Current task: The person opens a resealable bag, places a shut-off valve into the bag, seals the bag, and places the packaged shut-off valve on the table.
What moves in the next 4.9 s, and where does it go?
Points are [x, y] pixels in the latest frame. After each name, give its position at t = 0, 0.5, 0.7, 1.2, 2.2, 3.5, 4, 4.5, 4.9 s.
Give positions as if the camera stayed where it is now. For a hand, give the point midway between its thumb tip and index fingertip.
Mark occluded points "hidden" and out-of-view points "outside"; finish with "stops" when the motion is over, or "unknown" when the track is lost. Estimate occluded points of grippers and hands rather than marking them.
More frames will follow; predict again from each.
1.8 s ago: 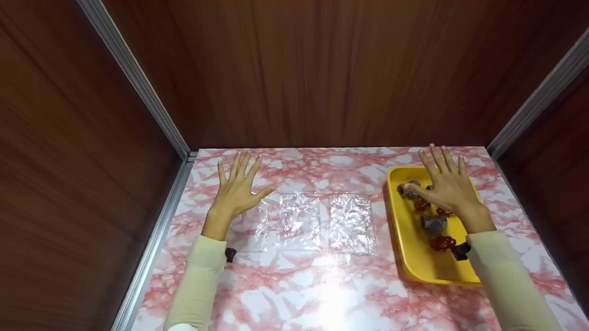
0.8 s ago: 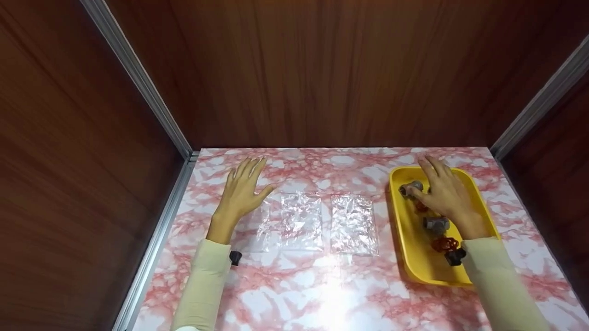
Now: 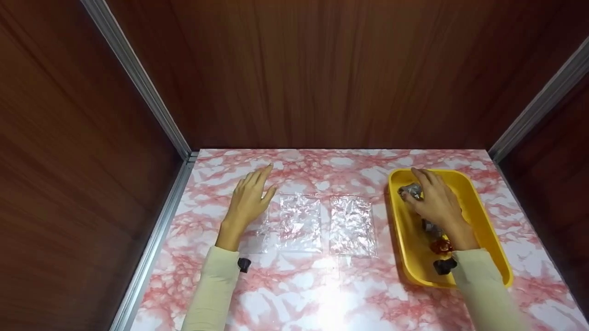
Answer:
left hand: [280, 172] [285, 175] [288, 177] [295, 179] [308, 192] [325, 206] [332, 212] [336, 215] [336, 219]
right hand: [412, 179] [407, 181] [405, 183] [401, 187] [389, 199] [379, 210] [376, 212] [375, 217] [376, 221]

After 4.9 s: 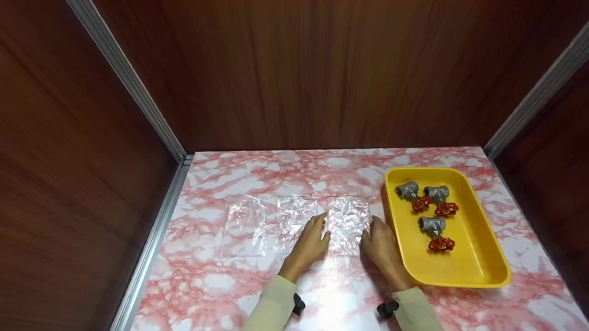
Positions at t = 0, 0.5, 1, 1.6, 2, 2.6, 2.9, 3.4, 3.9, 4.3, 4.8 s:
clear resealable plastic bag: [349, 225] [349, 225] [348, 227] [347, 228] [344, 230] [342, 230] [340, 229] stops
left hand: [333, 219] [335, 222] [335, 221] [332, 216] [330, 218] [328, 220] [327, 217] [326, 214] [325, 209] [325, 205] [327, 204]
right hand: [374, 221] [374, 223] [376, 221] [375, 219] [373, 221] [366, 223] [366, 222] [365, 220] [365, 217] [363, 221] [362, 221]

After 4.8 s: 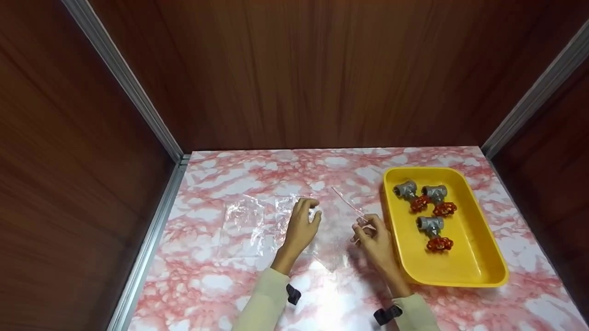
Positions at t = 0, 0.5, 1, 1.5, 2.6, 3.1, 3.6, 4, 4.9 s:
left hand: [325, 204] [339, 209] [343, 208] [341, 212] [348, 217] [348, 216] [340, 215] [334, 214] [324, 214]
right hand: [360, 221] [355, 224] [349, 228] [345, 232] [350, 217] [352, 216] [354, 217] [354, 217] [359, 212]

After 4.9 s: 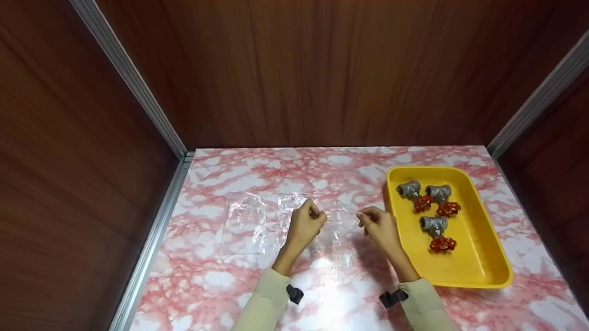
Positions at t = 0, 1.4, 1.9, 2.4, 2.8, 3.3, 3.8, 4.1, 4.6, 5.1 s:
left hand: [326, 212] [334, 221] stops
right hand: [362, 211] [356, 212] [357, 212] [360, 210] [366, 206] [383, 198] [403, 199] [413, 203] [427, 203] [438, 208]

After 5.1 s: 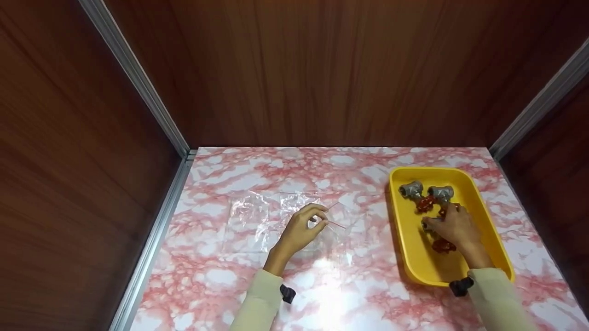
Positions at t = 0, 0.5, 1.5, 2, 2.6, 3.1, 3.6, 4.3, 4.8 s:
right hand: [441, 209] [443, 214] [432, 229] [435, 226] [440, 217] [430, 231] [431, 230] [432, 225] [432, 218]

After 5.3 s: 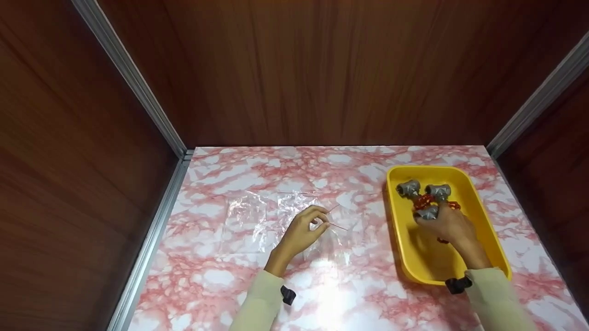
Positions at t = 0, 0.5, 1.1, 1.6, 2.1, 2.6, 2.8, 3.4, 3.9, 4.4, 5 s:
metal shut-off valve with red handwheel: [433, 223] [429, 222] [426, 222] [419, 221] [409, 220] [399, 220] [394, 220] [383, 220] [375, 222] [368, 224] [361, 229]
right hand: [427, 208] [424, 210] [421, 211] [412, 210] [403, 209] [394, 210] [390, 211] [378, 199] [371, 216] [364, 220] [358, 228]

